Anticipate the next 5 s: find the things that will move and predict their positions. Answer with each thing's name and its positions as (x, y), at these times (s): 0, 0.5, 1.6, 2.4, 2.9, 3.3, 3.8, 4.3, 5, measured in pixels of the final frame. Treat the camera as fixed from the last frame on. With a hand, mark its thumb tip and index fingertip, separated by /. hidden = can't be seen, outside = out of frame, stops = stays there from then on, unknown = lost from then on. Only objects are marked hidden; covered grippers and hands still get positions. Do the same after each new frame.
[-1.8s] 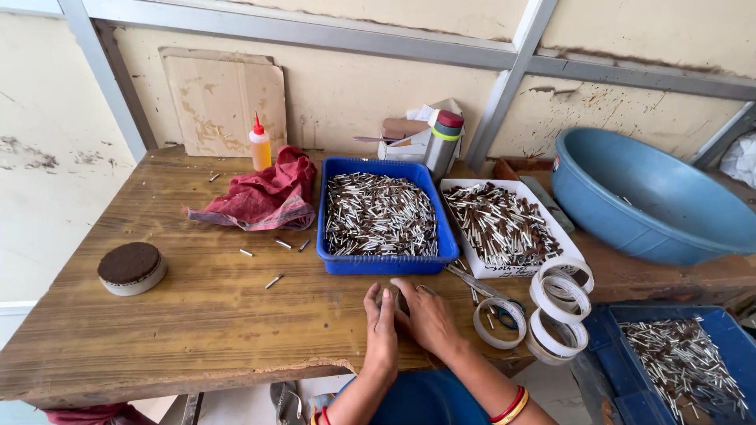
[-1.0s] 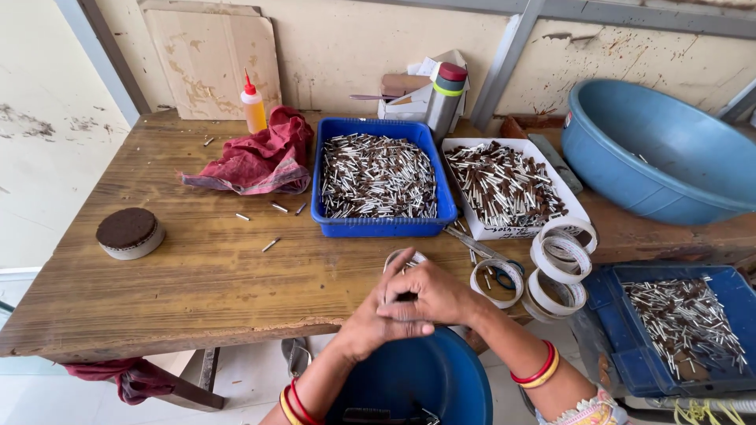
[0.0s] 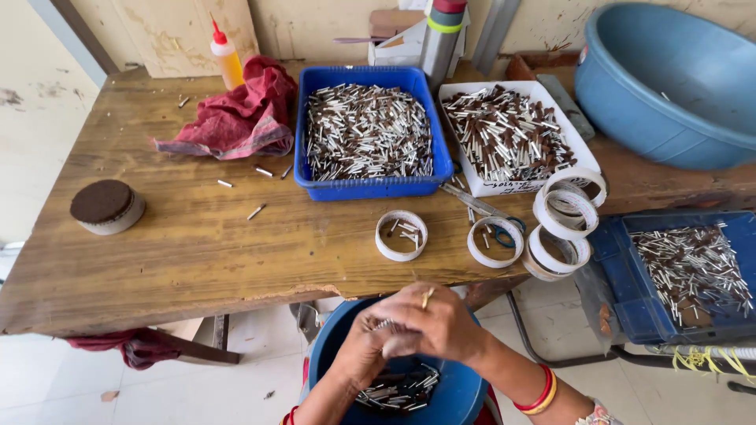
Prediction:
white tape ring: (400, 235) (471, 214) (487, 217) stops
bunch of brown brush tips with metal ferrules: (387, 327) (406, 253) (343, 242) (353, 254) (392, 360) (396, 382) (396, 388) (369, 378) (367, 380)
left hand: (403, 328)/(409, 301) (403, 252)/(412, 238) (346, 222)/(348, 220) (355, 241)/(351, 232) (408, 363)/(415, 339) (410, 365)/(414, 354) (407, 371)/(414, 349) (374, 362)/(376, 350) (368, 363)/(369, 353)
right hand: (385, 338)/(373, 295) (459, 241)/(462, 228) (393, 236)/(377, 223) (414, 267)/(402, 239) (398, 372)/(390, 330) (386, 404)/(380, 343) (388, 410)/(376, 349) (413, 357)/(412, 349) (408, 413)/(408, 404)

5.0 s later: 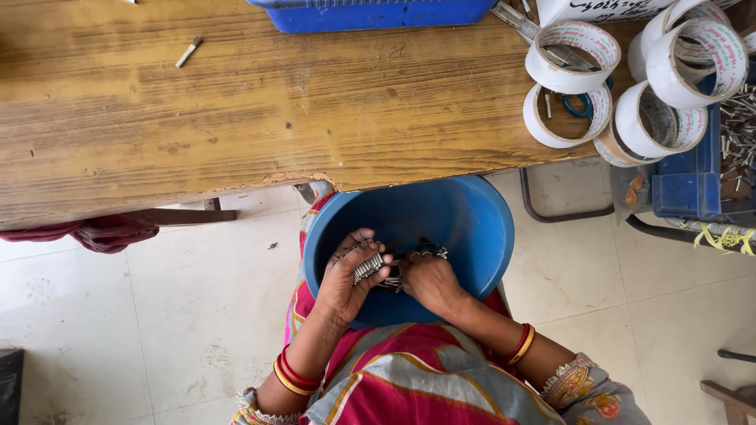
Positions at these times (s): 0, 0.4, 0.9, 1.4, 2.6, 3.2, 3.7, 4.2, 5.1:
bunch of brown brush tips with metal ferrules: (367, 263) (367, 267) (368, 266) (400, 287) (386, 265) (381, 253) (375, 256) stops
left hand: (369, 246)/(369, 234) (369, 249)/(368, 236) (371, 251)/(369, 239) (415, 274)/(410, 228) (419, 270)/(397, 212) (398, 258)/(395, 224) (391, 258)/(389, 230) (388, 257)/(383, 228) (387, 255)/(381, 229)
right hand: (408, 281)/(408, 273) (412, 267)/(411, 256) (414, 264)/(414, 259) (393, 303)/(374, 257) (434, 261)/(420, 251) (418, 276)/(419, 269) (424, 276)/(422, 275) (428, 275)/(430, 280) (433, 222)/(424, 217)

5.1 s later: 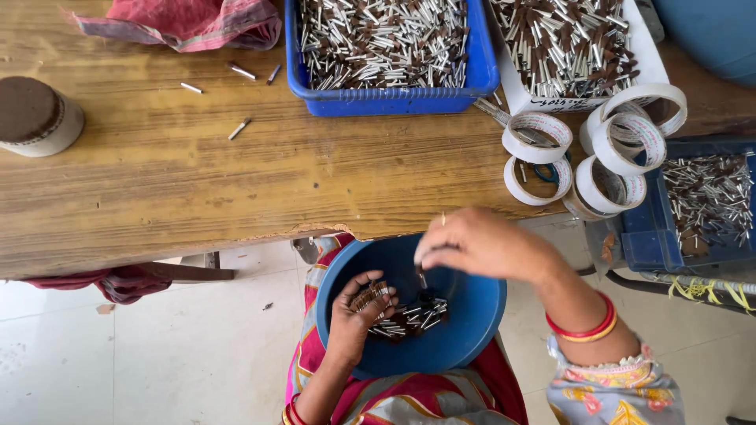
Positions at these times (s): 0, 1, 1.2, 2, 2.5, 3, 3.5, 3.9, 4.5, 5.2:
bunch of brown brush tips with metal ferrules: (371, 296) (385, 298) (388, 298) (375, 301) (361, 294) (371, 287) (375, 297) (383, 293) (381, 294) (361, 296)
left hand: (385, 297)/(379, 274) (407, 304)/(395, 258) (409, 305)/(397, 258) (391, 292)/(386, 265) (376, 295)/(369, 267) (382, 288)/(376, 263) (394, 296)/(382, 252) (399, 298)/(389, 253) (401, 297)/(393, 254) (375, 295)/(372, 271)
right hand: (428, 260)/(420, 256) (418, 285)/(412, 282) (418, 287)/(411, 283) (437, 261)/(432, 272) (399, 295)/(404, 289) (421, 203)/(422, 192) (404, 281)/(399, 270) (420, 265)/(414, 273) (407, 277)/(400, 277) (397, 300)/(395, 299)

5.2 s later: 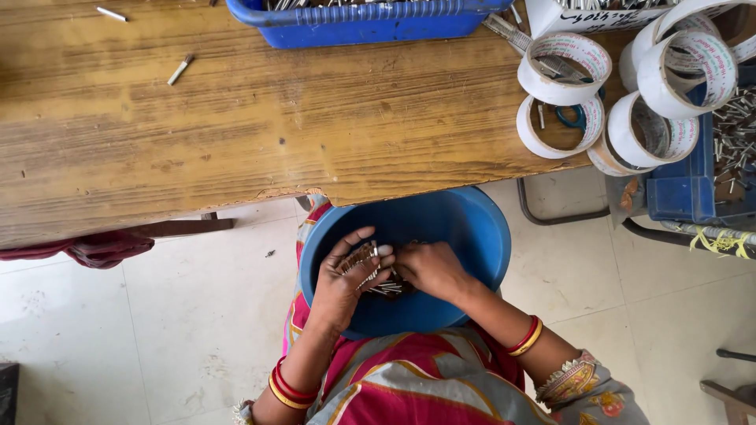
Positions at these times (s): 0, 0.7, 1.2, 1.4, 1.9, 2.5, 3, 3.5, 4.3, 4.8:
bunch of brown brush tips with metal ferrules: (359, 262) (372, 260) (378, 262) (373, 265) (376, 266) (372, 265) (375, 266) (355, 260) (358, 256) (367, 259)
left hand: (374, 261)/(371, 234) (387, 254)/(382, 223) (400, 267)/(387, 217) (399, 269)/(385, 218) (399, 273)/(389, 220) (399, 266)/(392, 224) (399, 265)/(389, 222) (364, 260)/(356, 230) (375, 254)/(364, 212) (378, 251)/(377, 225)
right hand: (399, 263)/(398, 262) (444, 128)/(451, 111) (409, 245)/(406, 239) (413, 239)/(411, 245) (407, 240)/(402, 245) (408, 241)/(404, 237) (416, 226)/(414, 237) (393, 265)/(394, 260) (399, 220)/(397, 208) (397, 193)/(396, 194)

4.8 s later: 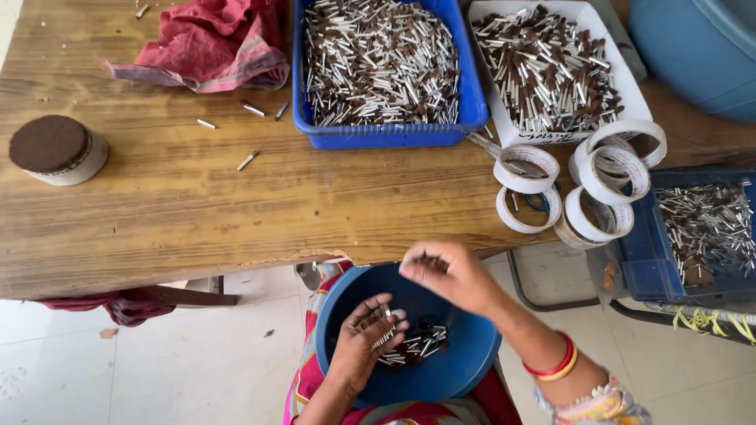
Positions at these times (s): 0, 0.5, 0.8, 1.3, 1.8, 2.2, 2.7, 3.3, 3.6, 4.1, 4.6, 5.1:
small scissors with dark teal handles: hidden hidden hidden hidden hidden hidden (424, 352) (430, 337) (428, 338) (418, 360) stops
left hand: (388, 318)/(387, 296) (383, 316)/(382, 295) (378, 317)/(378, 295) (402, 340)/(390, 292) (407, 345)/(402, 300) (395, 330)/(398, 306) (388, 329)/(393, 310) (396, 347)/(399, 301) (396, 345)/(395, 299) (402, 339)/(394, 295) (405, 340)/(398, 297) (406, 336)/(404, 308)
right hand: (409, 260)/(408, 261) (419, 111)/(427, 106) (473, 74)/(482, 67) (420, 328)/(407, 320) (424, 319)/(420, 320) (429, 312)/(429, 321) (440, 358)/(428, 336) (462, 359)/(436, 323) (458, 358)/(436, 333) (422, 326)/(414, 314) (429, 306)/(425, 318) (412, 319)/(410, 324)

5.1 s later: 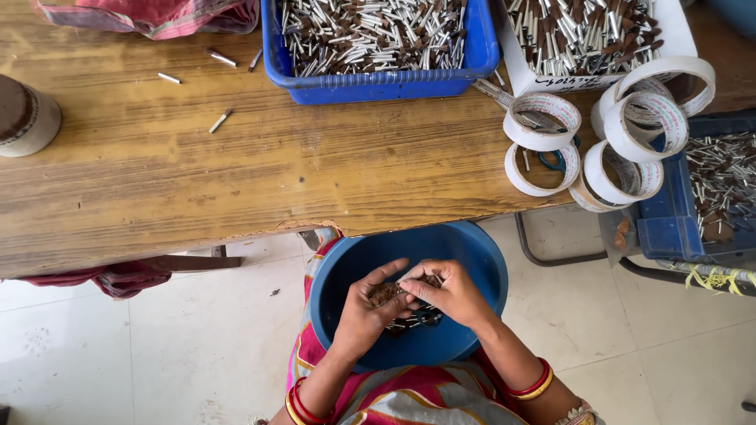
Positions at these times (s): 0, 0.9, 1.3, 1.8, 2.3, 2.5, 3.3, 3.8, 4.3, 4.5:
bunch of brown brush tips with metal ferrules: (383, 294) (379, 292) (375, 294) (385, 309) (389, 285) (392, 297) (394, 296) (396, 296) (391, 298) (390, 295)
left hand: (407, 295)/(406, 265) (399, 285)/(404, 282) (383, 270)/(395, 269) (392, 284)/(385, 256) (414, 298)/(387, 242) (407, 285)/(391, 251) (416, 301)/(398, 248) (415, 301)/(401, 249) (414, 302)/(402, 250) (412, 298)/(407, 255)
right hand: (414, 277)/(412, 282) (411, 263)/(405, 263) (394, 221)/(395, 216) (375, 336)/(349, 288) (446, 324)/(411, 325) (399, 332)/(386, 264) (435, 269)/(429, 274) (434, 271)/(427, 274) (436, 266)/(430, 278) (422, 273)/(418, 279)

